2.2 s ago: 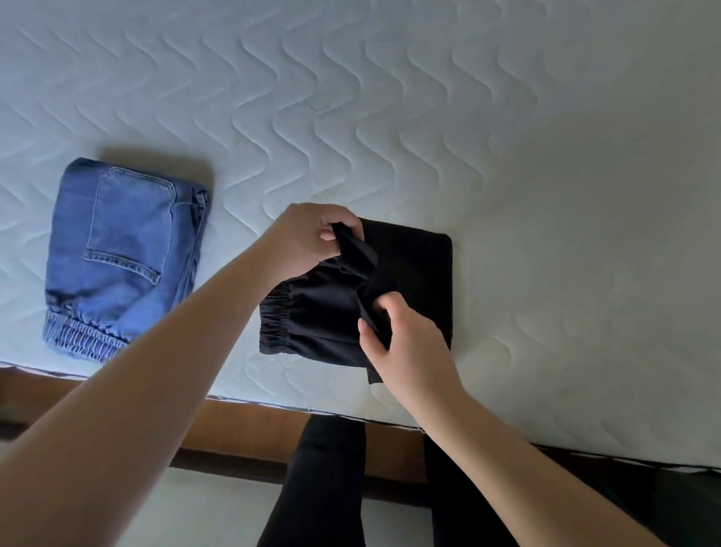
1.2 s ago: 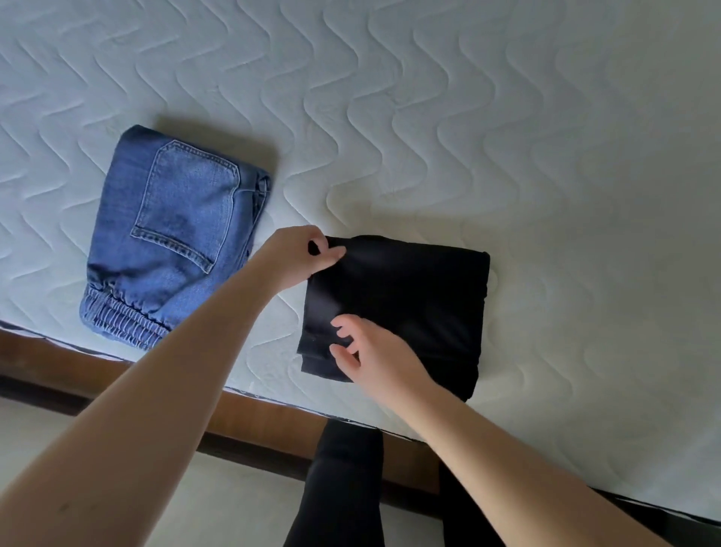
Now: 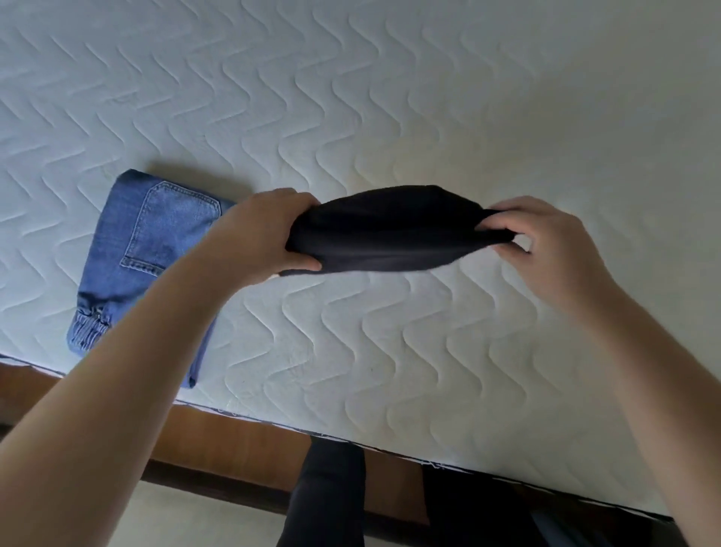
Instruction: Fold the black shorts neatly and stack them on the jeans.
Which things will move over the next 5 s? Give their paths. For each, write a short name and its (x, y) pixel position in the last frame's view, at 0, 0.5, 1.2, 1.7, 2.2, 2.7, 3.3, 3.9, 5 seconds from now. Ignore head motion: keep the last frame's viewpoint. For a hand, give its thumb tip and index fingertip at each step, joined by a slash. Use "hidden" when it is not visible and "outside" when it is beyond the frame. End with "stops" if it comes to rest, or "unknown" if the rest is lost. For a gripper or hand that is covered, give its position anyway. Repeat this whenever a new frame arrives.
black shorts: (391, 230) (401, 275) (401, 273) (401, 274) (401, 274) (402, 274) (403, 275) (406, 273) (409, 317)
left hand: (316, 262)/(317, 222) (355, 352)/(354, 314) (356, 282)/(324, 272) (352, 285)/(320, 269) (345, 284)/(322, 269) (369, 303)/(327, 261) (361, 250)/(340, 243) (361, 243)/(350, 234) (343, 305)/(324, 282)
right hand: (497, 242)/(479, 225) (460, 376)/(464, 346) (408, 310)/(411, 303) (415, 313)/(413, 321) (453, 307)/(441, 313) (479, 313)/(474, 337) (443, 228)/(456, 221) (461, 224)/(464, 224) (486, 290)/(491, 276)

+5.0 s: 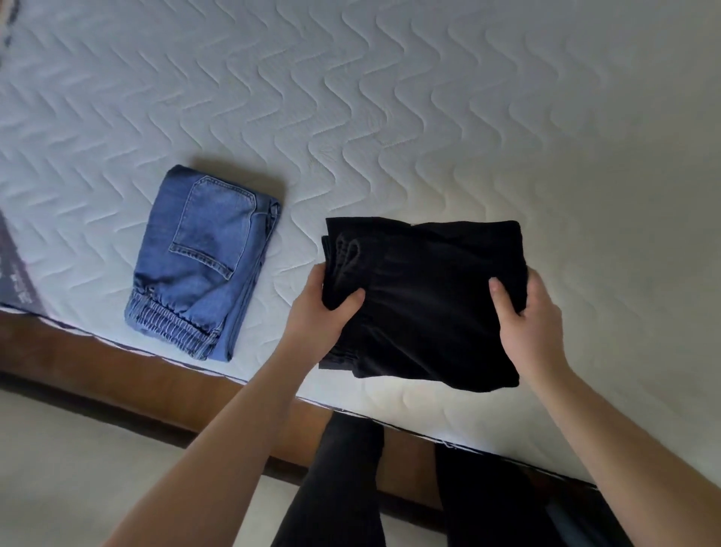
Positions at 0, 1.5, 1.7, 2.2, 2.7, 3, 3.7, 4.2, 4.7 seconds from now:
black shorts: (424, 302) outside outside outside outside outside outside outside (124, 271)
left hand: (364, 290)/(347, 269) outside outside outside outside outside outside outside (137, 214)/(176, 198)
right hand: (497, 280)/(503, 267) (82, 541)/(116, 451) outside outside outside outside outside outside (110, 337)/(127, 336)

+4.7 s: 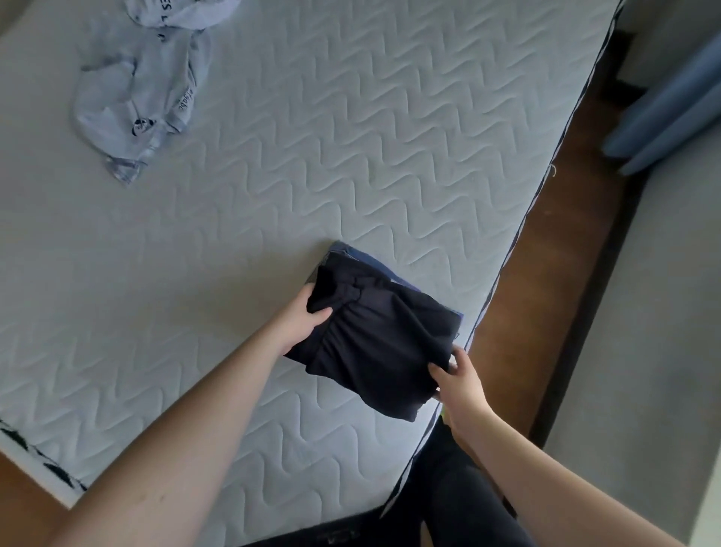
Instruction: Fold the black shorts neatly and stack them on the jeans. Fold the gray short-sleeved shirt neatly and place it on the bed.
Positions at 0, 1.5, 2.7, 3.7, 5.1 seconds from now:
black shorts: (376, 334) (374, 320) (373, 315) stops
left hand: (332, 308)/(325, 284) (327, 310)/(309, 303) (367, 301)/(371, 275) outside/(217, 505) outside
right hand: (430, 366)/(433, 348) (407, 363)/(419, 371) (390, 341)/(425, 306) (305, 521)/(310, 464) outside

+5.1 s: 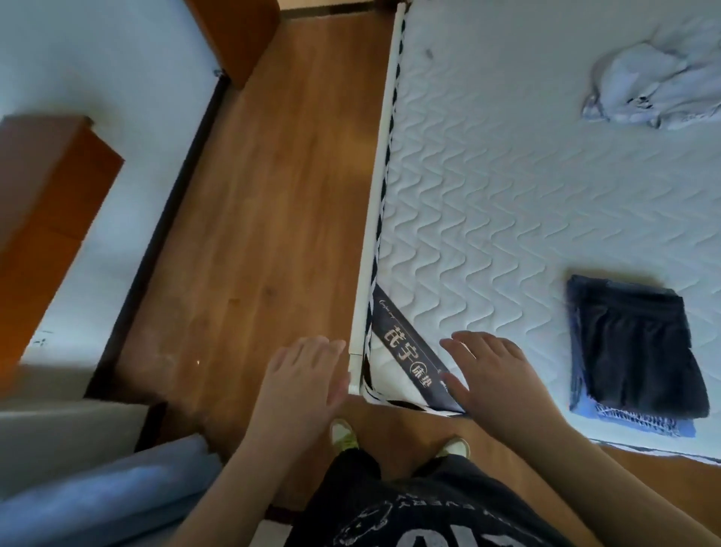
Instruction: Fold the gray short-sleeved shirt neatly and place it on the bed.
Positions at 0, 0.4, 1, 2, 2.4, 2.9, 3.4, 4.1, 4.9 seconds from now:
left hand: (347, 377)/(340, 349) (212, 352)/(212, 333) (80, 290)/(89, 280) (61, 92)/(74, 97) (96, 47)/(106, 47) outside outside outside outside
right hand: (451, 384)/(453, 353) (297, 346)/(298, 319) (146, 282)/(157, 267) (92, 88)/(112, 91) (122, 47)/(138, 47) outside outside outside outside

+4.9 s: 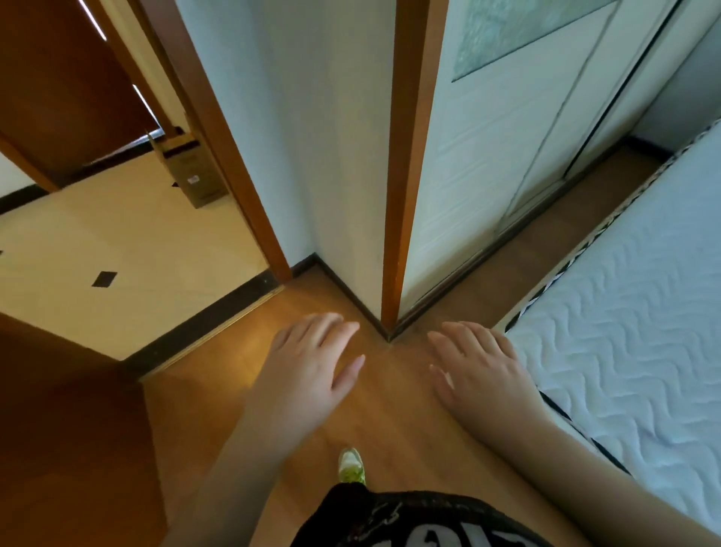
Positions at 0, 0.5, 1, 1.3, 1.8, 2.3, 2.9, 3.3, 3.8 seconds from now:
left hand: (360, 359)/(351, 329) (437, 267)/(440, 253) (550, 206)/(558, 195) (633, 180)/(631, 179) outside outside outside outside outside
right hand: (436, 376)/(438, 345) (474, 306)/(487, 281) (565, 231)/(581, 217) (642, 224)/(665, 212) outside outside outside outside outside

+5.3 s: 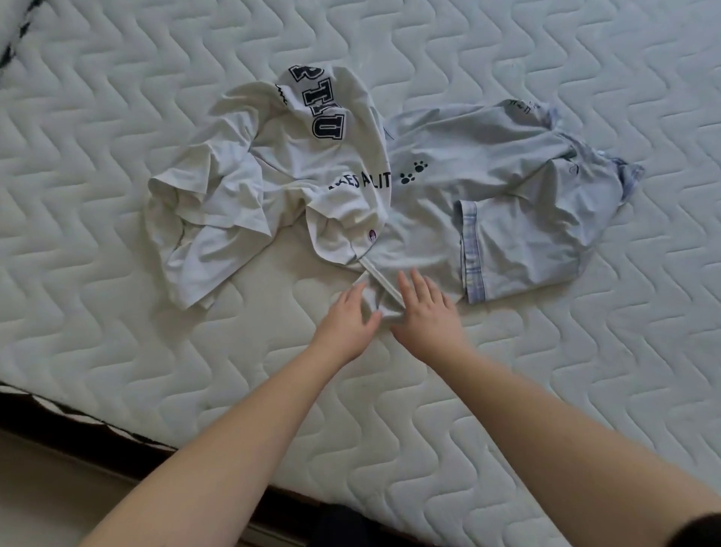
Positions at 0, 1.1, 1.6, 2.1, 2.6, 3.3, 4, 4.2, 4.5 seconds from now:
gray short-sleeved shirt: (496, 203) (502, 217) (539, 267) (567, 379) (545, 406) (588, 436) (588, 428) (573, 421) (623, 428)
left hand: (380, 309)/(362, 279) (408, 297)/(410, 298) (505, 414)/(491, 371) outside outside outside outside/(644, 537) (531, 523)/(554, 484) (440, 452)/(445, 448)
right hand: (393, 320)/(402, 269) (439, 325)/(437, 289) (534, 432)/(508, 400) (615, 499)/(591, 444) (646, 460)/(626, 461) outside outside outside outside

